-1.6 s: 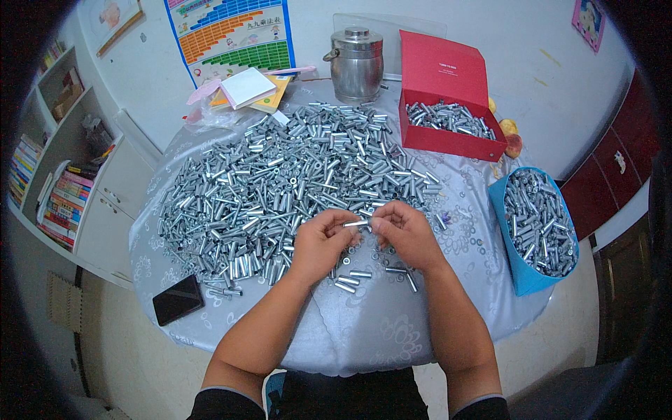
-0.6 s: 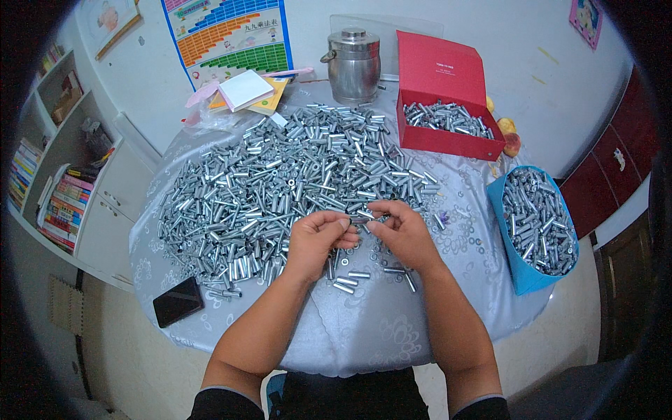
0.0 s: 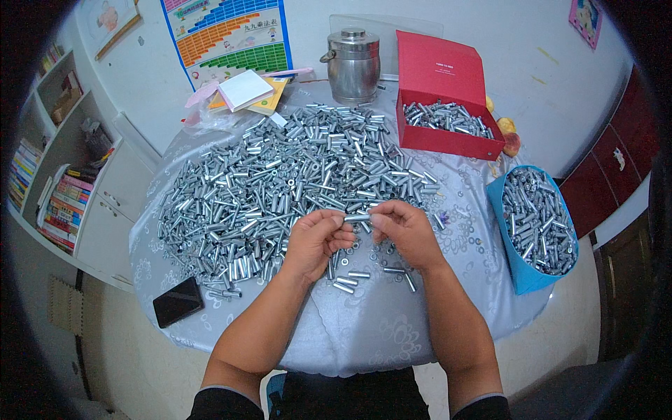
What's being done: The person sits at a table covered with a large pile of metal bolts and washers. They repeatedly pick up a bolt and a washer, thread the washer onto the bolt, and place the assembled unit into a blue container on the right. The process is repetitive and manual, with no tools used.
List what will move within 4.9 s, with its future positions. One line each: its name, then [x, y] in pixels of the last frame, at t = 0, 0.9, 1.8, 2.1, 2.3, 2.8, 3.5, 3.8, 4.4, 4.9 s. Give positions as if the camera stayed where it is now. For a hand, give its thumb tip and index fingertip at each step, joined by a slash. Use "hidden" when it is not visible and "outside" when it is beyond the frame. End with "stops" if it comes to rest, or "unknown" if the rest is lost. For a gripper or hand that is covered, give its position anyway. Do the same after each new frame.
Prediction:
silver expansion bolt with sleeve and nut: [357, 217] [362, 222] [364, 225] [366, 226] [362, 220] [363, 219] [394, 246] [457, 257] [554, 258] hidden
left hand: [337, 217]/[344, 215] [341, 219]/[347, 216] [356, 230]/[357, 229] [353, 226]/[356, 225] [351, 226]/[355, 219] [349, 224]/[352, 216] [380, 248]/[383, 239] [450, 259]/[452, 248] [420, 199]/[422, 195] [352, 225]/[354, 223]
right hand: [375, 220]/[371, 217] [380, 214]/[375, 219] [372, 240]/[375, 230] [371, 236]/[370, 222] [375, 228]/[374, 223] [377, 218]/[374, 221] [410, 244]/[404, 249] [470, 266]/[466, 258] [548, 256]/[553, 253] [399, 271]/[402, 262]

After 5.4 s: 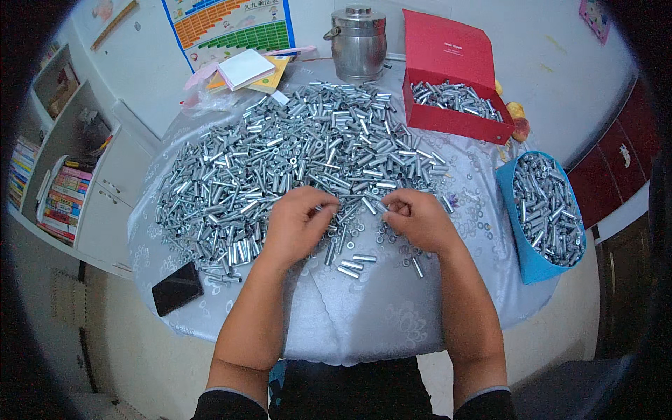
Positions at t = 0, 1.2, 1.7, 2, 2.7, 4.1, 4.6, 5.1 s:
silver metal sleeve: [385, 209] [386, 203] [378, 212] [376, 214] [381, 205] [384, 200] [365, 198] [364, 201]
left hand: [333, 211]/[333, 201] [339, 197]/[341, 189] [340, 197]/[344, 189] [340, 198]/[344, 190] [340, 198]/[343, 191] [346, 202]/[351, 197] stops
right hand: [388, 218]/[388, 207] [385, 213]/[381, 201] [377, 223]/[377, 208] [375, 224]/[374, 210] [380, 215]/[379, 200] [379, 207]/[373, 198] [381, 202]/[373, 193] [379, 202]/[376, 200]

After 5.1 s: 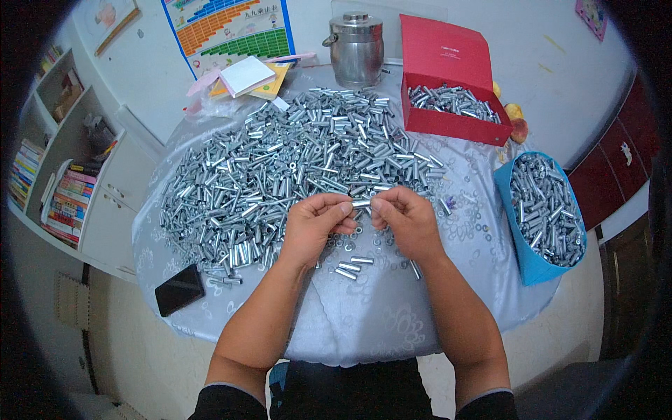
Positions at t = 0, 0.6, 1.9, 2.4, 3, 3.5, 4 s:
silver threaded bolt: [359, 204] [338, 188] [362, 205] [358, 205] [350, 196] [361, 202] [364, 205]
silver metal sleeve: [361, 204] [336, 188] [360, 205] [357, 205] [348, 197] [356, 202] [360, 205]
small metal washer: hidden hidden [377, 202] [369, 202] [358, 194] [368, 200] [372, 203]
left hand: [346, 204]/[349, 200] [324, 191]/[328, 190] [344, 204]/[351, 204] [340, 203]/[349, 205] [329, 197]/[339, 198] [337, 200]/[346, 203] [342, 204]/[350, 207]
right hand: [377, 205]/[374, 203] [366, 242]/[365, 235] [386, 197]/[379, 199] [373, 206]/[372, 197] [364, 250]/[365, 246] [386, 200]/[383, 203] [382, 198]/[377, 201]

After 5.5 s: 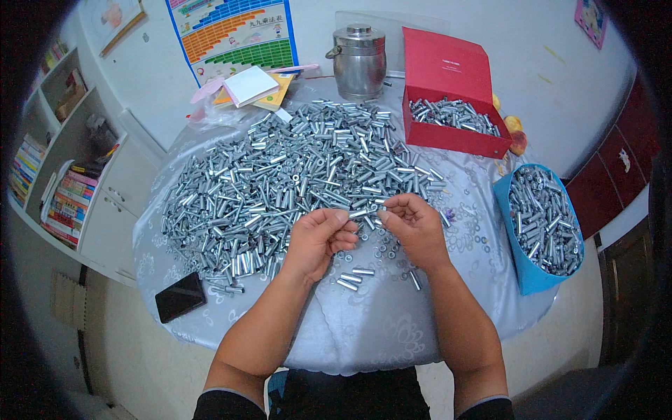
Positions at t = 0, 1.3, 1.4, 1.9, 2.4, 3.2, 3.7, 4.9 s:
silver threaded bolt: [362, 213] [366, 218] [363, 219] [365, 219] [365, 218] [365, 221] [369, 224] [536, 234]
silver metal sleeve: [358, 214] [364, 219] [362, 219] [363, 219] [363, 218] [365, 221] [368, 224] [536, 234]
left hand: [340, 213]/[346, 217] [347, 217]/[352, 219] [346, 216]/[352, 219] [347, 216]/[352, 219] [346, 217]/[353, 218] [351, 221]/[355, 217] [360, 228]/[361, 219] [421, 245]/[422, 241]
right hand: [383, 216]/[384, 208] [381, 216]/[378, 218] [380, 219]/[377, 220] [378, 219]/[378, 223] [378, 220]/[377, 224] [380, 220]/[377, 224] [384, 218]/[380, 224] [536, 250]/[535, 241]

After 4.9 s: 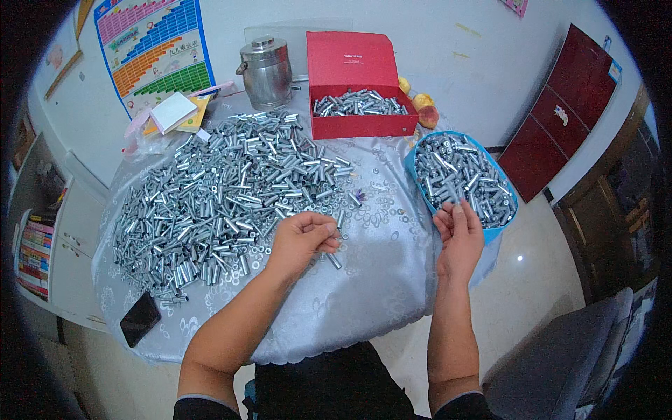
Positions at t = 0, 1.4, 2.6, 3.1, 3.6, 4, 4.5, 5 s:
silver metal sleeve: hidden [275, 229] [254, 211] [268, 217] [270, 216] [264, 214] [257, 209] [268, 213]
left hand: [332, 226]/[335, 224] [279, 240]/[280, 237] [247, 208]/[253, 203] [272, 226]/[270, 209] [272, 224]/[273, 213] [267, 219]/[270, 209] [248, 208]/[251, 204] [270, 222]/[267, 202]
right hand: [456, 210]/[455, 202] [303, 229]/[304, 223] [287, 210]/[286, 199] [293, 190]/[295, 181] [281, 208]/[278, 201] [295, 194]/[295, 189] [292, 196]/[293, 192] [293, 193]/[292, 186]

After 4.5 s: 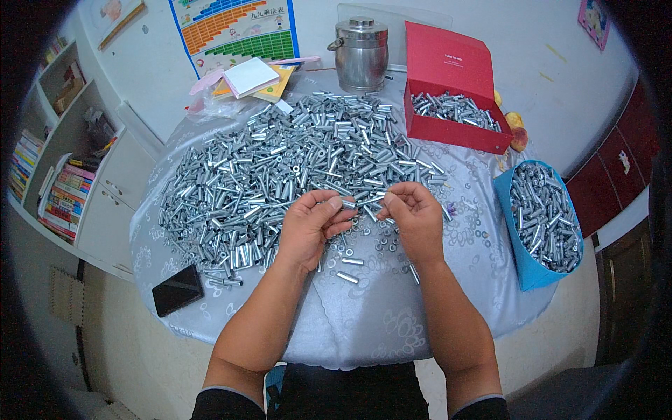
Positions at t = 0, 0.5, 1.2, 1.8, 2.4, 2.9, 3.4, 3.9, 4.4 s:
silver threaded bolt: [371, 201] [375, 198] [364, 202] [345, 208] [347, 203] [356, 213] [354, 201] [356, 201] [364, 206]
silver metal sleeve: [348, 204] [359, 211] [363, 211] [367, 210] [357, 206] [367, 215] [391, 192] [375, 197] [369, 205]
left hand: [335, 199]/[337, 195] [356, 219]/[356, 197] [359, 220]/[357, 198] [341, 202]/[343, 193] [337, 200]/[341, 193] [342, 209]/[344, 202] [334, 202]/[335, 198] [337, 203]/[339, 199] [350, 208]/[354, 200]
right hand: [388, 197]/[389, 192] [391, 194]/[390, 185] [374, 211]/[372, 199] [373, 211]/[372, 210] [369, 216]/[371, 206] [370, 221]/[369, 206] [398, 190]/[393, 181] [388, 192]/[382, 192] [381, 198]/[376, 201]

